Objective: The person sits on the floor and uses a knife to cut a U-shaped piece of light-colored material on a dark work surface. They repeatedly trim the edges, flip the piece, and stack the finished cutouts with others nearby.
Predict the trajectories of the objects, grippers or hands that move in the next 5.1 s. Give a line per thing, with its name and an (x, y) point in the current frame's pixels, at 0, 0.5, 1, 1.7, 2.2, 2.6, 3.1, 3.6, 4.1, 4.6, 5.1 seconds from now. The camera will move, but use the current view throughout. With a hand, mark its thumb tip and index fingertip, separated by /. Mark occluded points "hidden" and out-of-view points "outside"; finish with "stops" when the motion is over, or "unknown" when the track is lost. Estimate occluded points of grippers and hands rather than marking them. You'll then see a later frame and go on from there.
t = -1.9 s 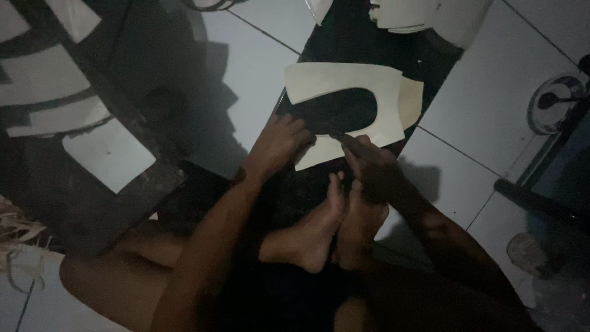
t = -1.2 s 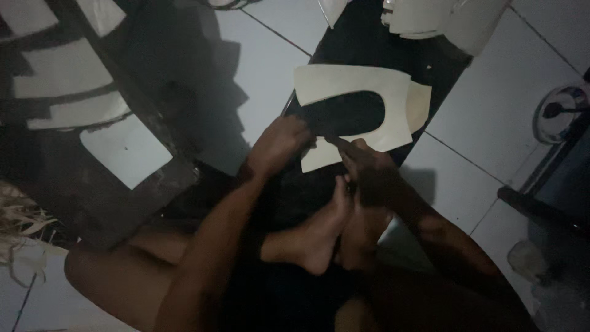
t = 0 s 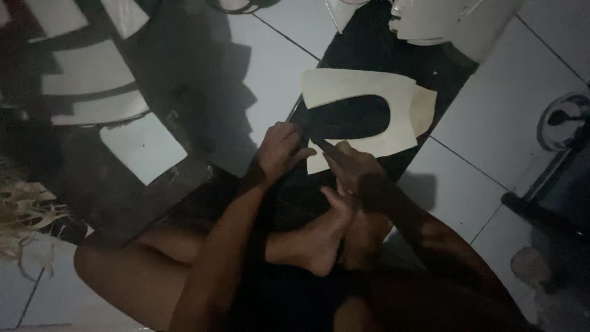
U-shaped cream material piece: (401, 113) (397, 113) (394, 126) (394, 126) (394, 126) (394, 126) (405, 125) (387, 156) (377, 197) (373, 148) (344, 158)
dark metal hand tool: (327, 148) (386, 159) (441, 168) (429, 205) (421, 229) (428, 219) (478, 227) stops
left hand: (312, 155)/(303, 140) (309, 155)/(301, 138) (308, 155)/(300, 140) (399, 216)/(409, 184) (343, 179)/(341, 148) (351, 166)/(344, 133) (356, 177)/(359, 144) (344, 164)/(338, 117) (359, 208)/(359, 195) (345, 141)/(356, 126) (331, 165)/(319, 162)
right hand: (332, 166)/(325, 140) (358, 158)/(356, 142) (380, 155)/(378, 145) (355, 175)/(354, 152) (348, 175)/(354, 151) (352, 169)/(364, 145) (401, 148)/(415, 138) (442, 188)/(445, 175) (417, 223)/(405, 179) (400, 146)/(405, 135) (378, 169)/(377, 160)

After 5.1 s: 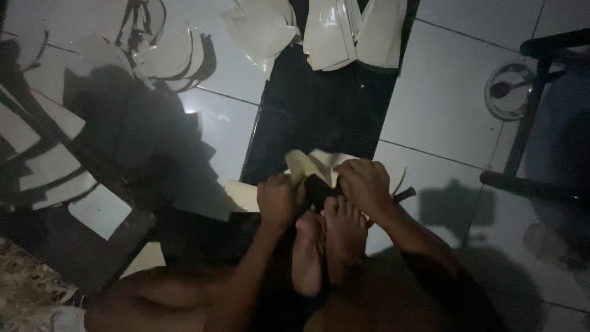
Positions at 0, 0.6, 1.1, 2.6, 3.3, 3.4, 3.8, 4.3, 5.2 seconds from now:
U-shaped cream material piece: (309, 171) (254, 161) (257, 167) (256, 170) (246, 173) (246, 173) (244, 171) (243, 174) (276, 160)
left hand: (300, 180)/(290, 181) (293, 162)/(295, 149) (303, 155)/(299, 149) (303, 150)/(293, 148) (294, 148)/(288, 153) (294, 151)/(286, 154) (294, 154)/(281, 154) (281, 155)/(276, 154) (282, 157)/(270, 149)
right hand: (339, 172)/(336, 164) (311, 166)/(310, 160) (329, 154)/(329, 150) (331, 158)/(326, 156) (334, 160)/(330, 155) (333, 160)/(329, 156) (314, 157)/(305, 154) (312, 160)/(305, 157) (306, 173)/(300, 159)

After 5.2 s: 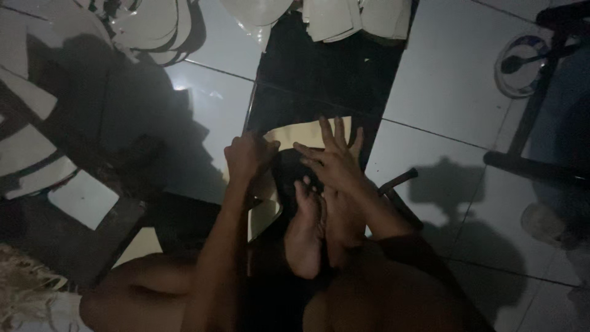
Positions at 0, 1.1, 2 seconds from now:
right hand: (303, 161)/(297, 147) (313, 156)/(304, 139) (290, 148)/(279, 131)

